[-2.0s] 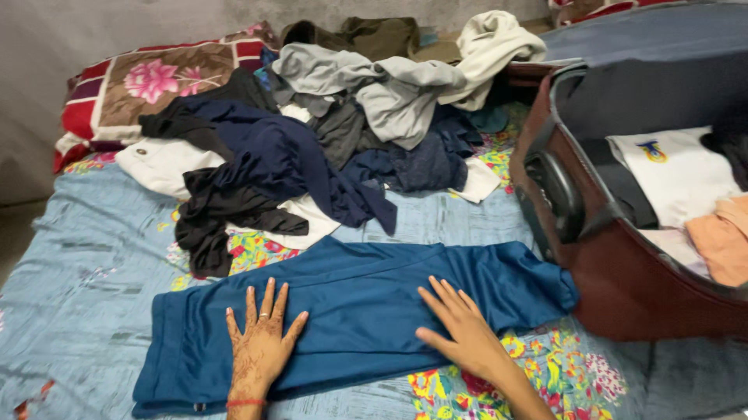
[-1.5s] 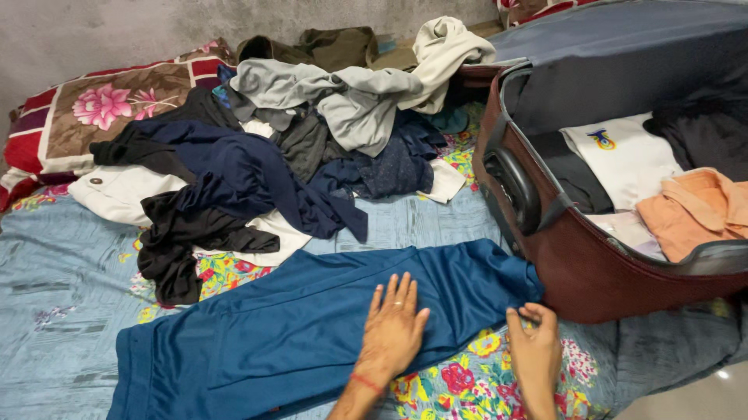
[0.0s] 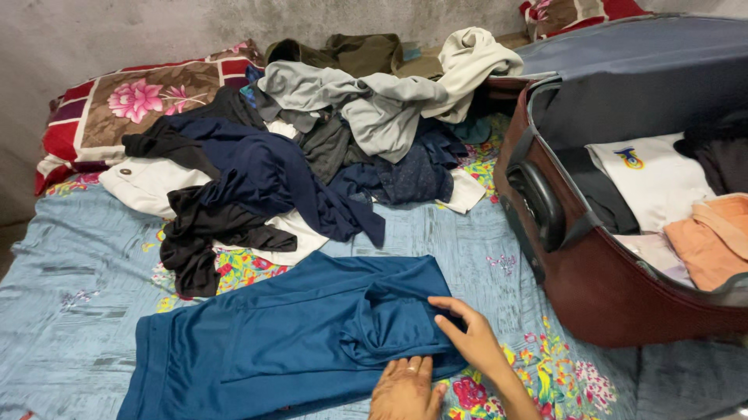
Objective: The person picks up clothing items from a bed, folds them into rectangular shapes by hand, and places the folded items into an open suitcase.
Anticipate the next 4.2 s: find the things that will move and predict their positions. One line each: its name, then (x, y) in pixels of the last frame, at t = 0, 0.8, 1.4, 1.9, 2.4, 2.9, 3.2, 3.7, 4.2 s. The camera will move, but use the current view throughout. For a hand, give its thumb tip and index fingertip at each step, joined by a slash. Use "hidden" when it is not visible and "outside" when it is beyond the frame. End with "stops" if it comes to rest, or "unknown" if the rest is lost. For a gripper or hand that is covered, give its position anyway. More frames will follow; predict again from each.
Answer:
left hand: (444, 387)/(426, 353) (274, 307)/(277, 297) (216, 302)/(223, 287) (301, 318)/(275, 313) (248, 350)/(220, 348) (261, 315)/(241, 315) (247, 310)/(235, 307) (252, 326)/(227, 308) (239, 366)/(223, 325)
right hand: (438, 320)/(432, 301) (434, 328)/(429, 312) (437, 359)/(424, 350) (438, 360)/(423, 348) (433, 339)/(426, 339) (381, 290)/(378, 278) (382, 277)/(382, 271) (390, 315)/(387, 304) (438, 349)/(417, 338)

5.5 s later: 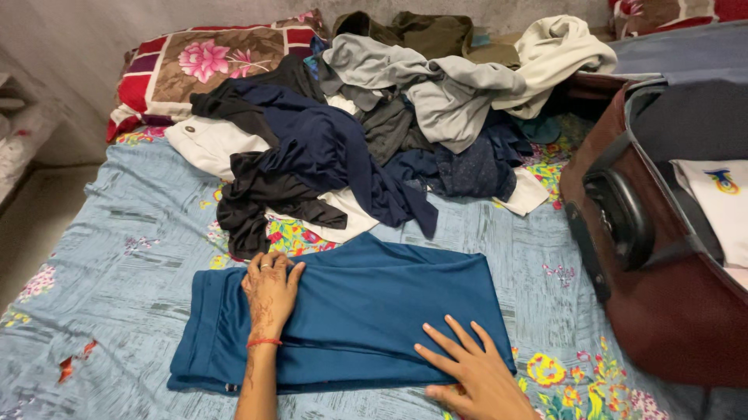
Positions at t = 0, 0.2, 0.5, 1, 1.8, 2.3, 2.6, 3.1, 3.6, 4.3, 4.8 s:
left hand: (302, 266)/(289, 263) (299, 267)/(287, 255) (342, 304)/(335, 271) (337, 314)/(327, 268) (370, 245)/(365, 217) (367, 258)/(371, 241) (368, 282)/(370, 271) (383, 309)/(374, 294) (392, 323)/(372, 295) (391, 326)/(364, 297) (391, 328)/(360, 292)
right hand: (427, 394)/(419, 348) (422, 407)/(415, 349) (410, 417)/(406, 351) (441, 332)/(441, 289) (448, 316)/(458, 271) (449, 316)/(458, 271) (447, 316)/(464, 269) (450, 311)/(465, 268) (490, 289)/(499, 267) (480, 308)/(483, 275) (484, 331)/(478, 270)

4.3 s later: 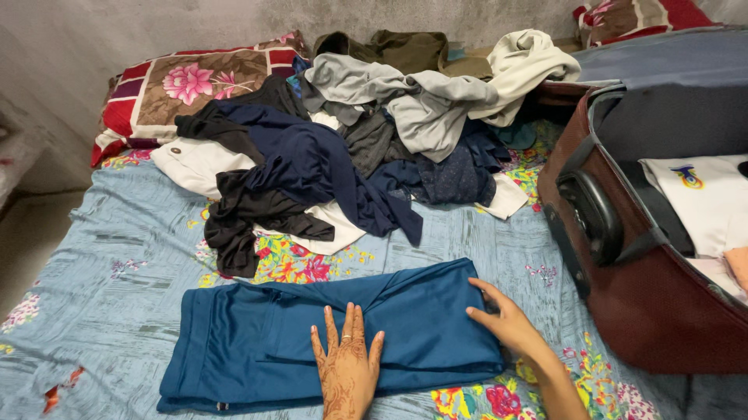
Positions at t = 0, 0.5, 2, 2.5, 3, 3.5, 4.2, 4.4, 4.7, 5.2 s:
teal blue track pants: (332, 338) (332, 339) (441, 334) (395, 336) (371, 334) (361, 339) (364, 338) (359, 336) stops
left hand: (381, 335)/(353, 308) (382, 337)/(350, 303) (513, 399)/(458, 321) (491, 409)/(453, 346) (460, 406)/(448, 371) (398, 417)/(405, 389) (304, 365)/(281, 352) (293, 366)/(280, 355) (279, 367)/(269, 355) (302, 302)/(292, 280)
right hand: (468, 312)/(470, 281) (472, 335)/(463, 275) (564, 309)/(553, 234) (456, 303)/(434, 226) (372, 326)/(349, 262) (335, 342)/(317, 277) (305, 357)/(283, 312) (342, 369)/(320, 335) (374, 404)/(357, 360) (393, 332)/(388, 299)

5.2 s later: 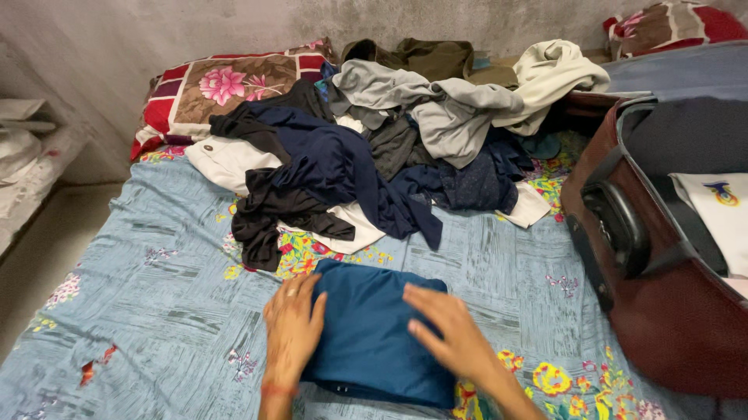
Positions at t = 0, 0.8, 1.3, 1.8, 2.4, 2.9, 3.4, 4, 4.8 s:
left hand: (323, 297)/(314, 276) (340, 268)/(333, 259) (341, 270)/(331, 264) (335, 294)/(344, 276) (338, 296)/(342, 280) (340, 305)/(336, 285) (331, 277)/(328, 279) (333, 281)/(332, 274) (370, 308)/(368, 272)
right hand: (412, 330)/(407, 298) (406, 281)/(413, 281) (407, 282)/(419, 286) (407, 305)/(409, 293) (410, 306)/(406, 296) (410, 306)/(410, 295) (410, 305)/(411, 291) (406, 290)/(407, 276) (398, 301)/(389, 282)

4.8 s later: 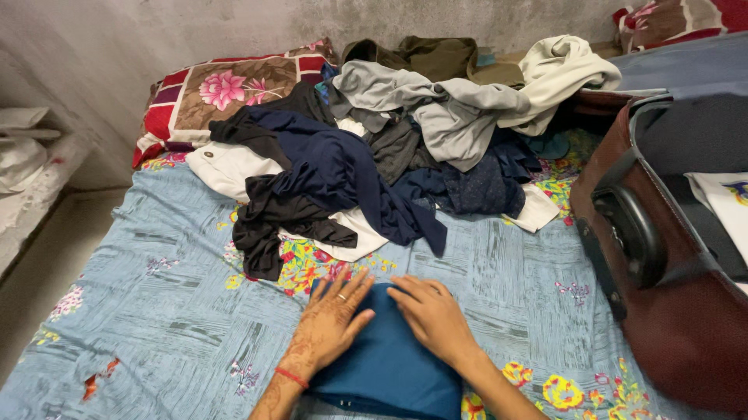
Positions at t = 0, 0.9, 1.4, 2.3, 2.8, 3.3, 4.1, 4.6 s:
teal blue track pants: (383, 348) (382, 346) (384, 348) (382, 352) (382, 352) (377, 345) (388, 315) (416, 266)
left hand: (371, 315)/(369, 278) (370, 335)/(367, 286) (370, 335)/(366, 288) (370, 358)/(356, 308) (354, 341)/(340, 298) (345, 302)/(330, 274) (339, 283)/(336, 254) (345, 284)/(353, 267)
right hand: (400, 309)/(391, 288) (402, 333)/(414, 281) (442, 293)/(443, 291) (393, 393)/(394, 323) (398, 382)/(404, 318) (429, 308)/(433, 280) (443, 285)/(440, 267) (494, 303)/(486, 280)

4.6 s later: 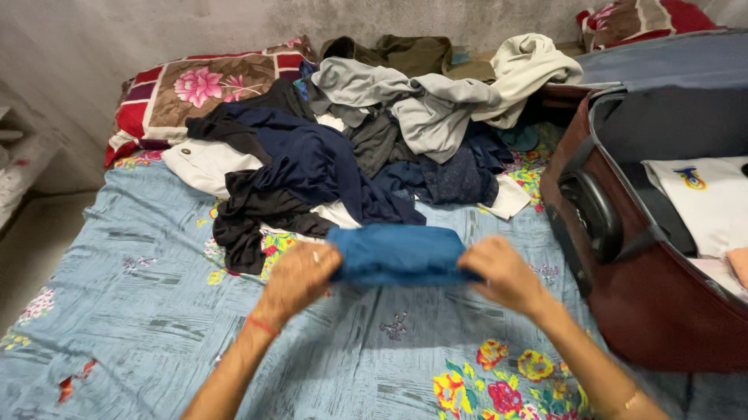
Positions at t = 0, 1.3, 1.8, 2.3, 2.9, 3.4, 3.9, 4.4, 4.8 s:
teal blue track pants: (397, 255) (409, 313) (409, 316) (409, 316) stops
left hand: (329, 275)/(337, 258) (367, 374)/(380, 353) (361, 383)/(377, 371) (348, 396)/(368, 379) (414, 339)/(395, 289) (399, 331)/(376, 287) (397, 290)/(388, 259) (382, 289)/(374, 262) (360, 299)/(346, 271)
right hand: (471, 288)/(462, 266) (434, 366)/(423, 349) (449, 376)/(428, 362) (460, 384)/(428, 367) (416, 344)/(419, 294) (433, 343)/(446, 295) (414, 301)/(426, 262) (416, 305)/(432, 265) (430, 302)/(447, 267)

